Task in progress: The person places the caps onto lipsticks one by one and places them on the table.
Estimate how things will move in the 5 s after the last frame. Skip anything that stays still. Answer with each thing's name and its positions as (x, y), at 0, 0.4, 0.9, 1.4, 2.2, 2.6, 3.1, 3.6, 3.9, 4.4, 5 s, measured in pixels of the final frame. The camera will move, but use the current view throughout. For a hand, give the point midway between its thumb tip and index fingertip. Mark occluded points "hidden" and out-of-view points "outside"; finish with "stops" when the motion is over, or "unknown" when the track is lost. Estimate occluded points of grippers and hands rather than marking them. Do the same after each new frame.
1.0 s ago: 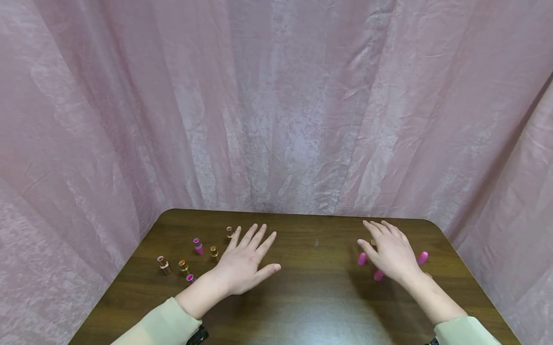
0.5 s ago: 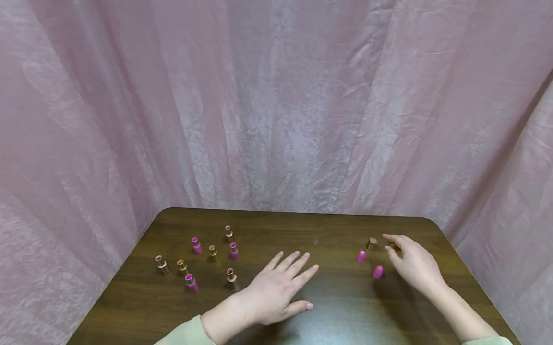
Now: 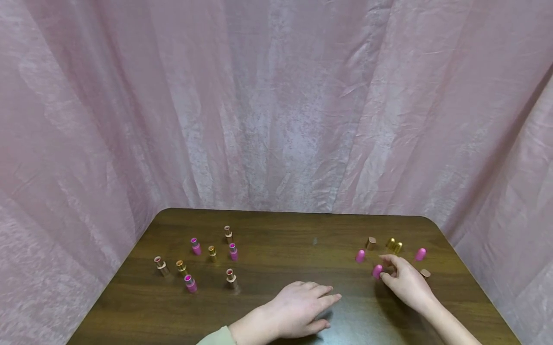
pink lipstick cap: (378, 271) (377, 270) (377, 269) (366, 266) (357, 265) (357, 265) (357, 267) (357, 268) (357, 267) (356, 265) (354, 262)
pink lipstick tube: (190, 284) (190, 284) (190, 284) (190, 284) (190, 284) (190, 284) (191, 282) (191, 283) (189, 278) (219, 261) (241, 252)
left hand: (332, 309) (341, 300) (346, 301) (328, 293) (240, 273) (186, 267) (188, 285) (192, 284) (189, 281) (218, 264) (239, 255)
right hand: (376, 264) (373, 268) (371, 269) (363, 262) (353, 263) (354, 263) (355, 264) (355, 265) (355, 264) (354, 263) (351, 259)

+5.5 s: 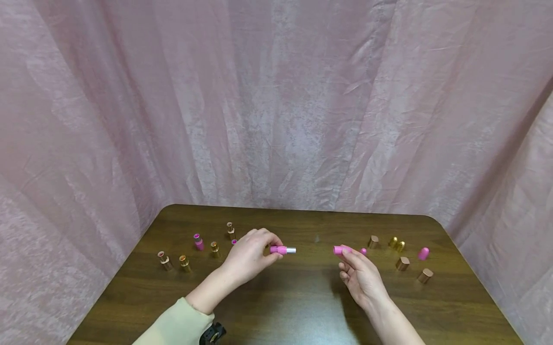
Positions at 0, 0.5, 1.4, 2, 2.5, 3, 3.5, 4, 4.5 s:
pink lipstick cap: (341, 250) (335, 240) (317, 240) (310, 240) (312, 240) (315, 240) (318, 241) (323, 224) (321, 218)
pink lipstick tube: (283, 250) (292, 242) (297, 240) (297, 240) (298, 240) (300, 240) (305, 245) (319, 233) (317, 227)
left hand: (279, 252) (289, 244) (295, 241) (297, 242) (300, 241) (301, 242) (295, 247) (291, 277) (288, 286)
right hand: (339, 248) (332, 238) (313, 237) (309, 238) (310, 239) (308, 239) (309, 240) (317, 228) (316, 221)

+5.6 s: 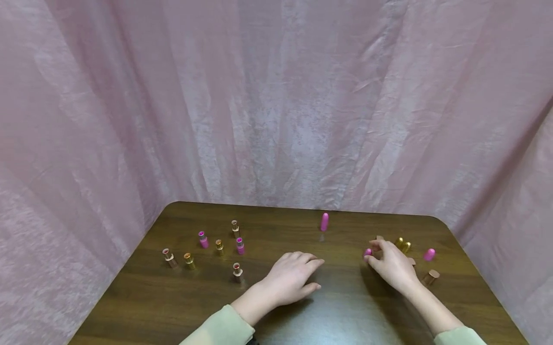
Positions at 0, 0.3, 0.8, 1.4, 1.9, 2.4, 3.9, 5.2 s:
pink lipstick cap: (367, 253) (368, 253) (368, 253) (367, 253) (362, 254) (360, 253) (357, 254) (355, 257)
pink lipstick tube: (203, 240) (203, 240) (203, 240) (203, 240) (203, 240) (204, 240) (225, 218) (295, 273)
left hand: (319, 272) (325, 277) (323, 278) (272, 240) (208, 223) (204, 231) (226, 225) (289, 279)
right hand: (364, 248) (364, 253) (363, 252) (363, 250) (357, 252) (359, 249) (356, 252) (353, 256)

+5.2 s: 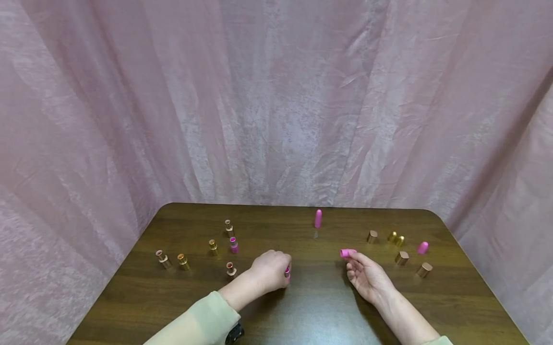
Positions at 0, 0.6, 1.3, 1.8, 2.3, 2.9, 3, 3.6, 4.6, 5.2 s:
pink lipstick cap: (347, 253) (347, 255) (346, 256) (342, 250) (328, 238) (314, 238) (314, 238) (309, 240) stops
pink lipstick tube: (287, 271) (286, 275) (286, 273) (286, 252) (291, 239) (293, 238) (293, 238) (294, 240) stops
left hand: (282, 277) (282, 279) (283, 278) (280, 258) (285, 242) (288, 241) (288, 241) (291, 241) stops
right hand: (346, 252) (346, 254) (345, 254) (339, 248) (325, 235) (311, 236) (311, 236) (305, 238) stops

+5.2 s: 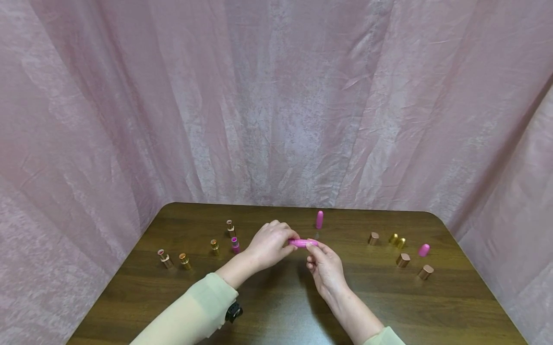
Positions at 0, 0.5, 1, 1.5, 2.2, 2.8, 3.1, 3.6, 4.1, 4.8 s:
pink lipstick cap: (311, 243) (311, 243) (308, 227) (305, 221) stops
pink lipstick tube: (297, 243) (300, 247) (305, 235) (304, 228) stops
pink lipstick cap: (424, 250) (424, 250) (424, 250) (424, 250) (424, 250) (424, 250) (424, 250) (424, 250) (424, 250) (415, 226)
left hand: (295, 244) (300, 248) (304, 236) (302, 228) (301, 219) (303, 227) (305, 248) (317, 290) (321, 303) (311, 299)
right hand: (304, 242) (306, 242) (327, 249) (336, 259) (336, 260) (356, 245) (371, 235) (414, 230) (421, 245) (405, 226)

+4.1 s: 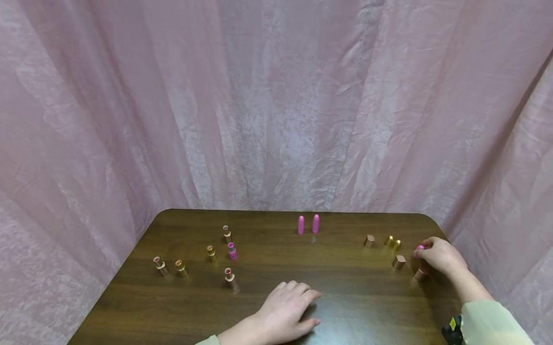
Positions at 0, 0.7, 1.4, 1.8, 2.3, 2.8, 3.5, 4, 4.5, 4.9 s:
pink lipstick cap: (419, 251) (409, 227) (345, 244) (342, 249) (336, 254) (335, 256) (336, 259) stops
pink lipstick tube: (232, 250) (232, 250) (232, 250) (232, 250) (233, 246) (236, 245) (290, 277) (290, 281) (290, 283) (290, 275)
left hand: (318, 306) (308, 303) (270, 267) (234, 241) (231, 251) (233, 249) (284, 280) (286, 286) (289, 288) (287, 278)
right hand: (416, 247) (400, 227) (337, 244) (334, 249) (328, 254) (327, 256) stops

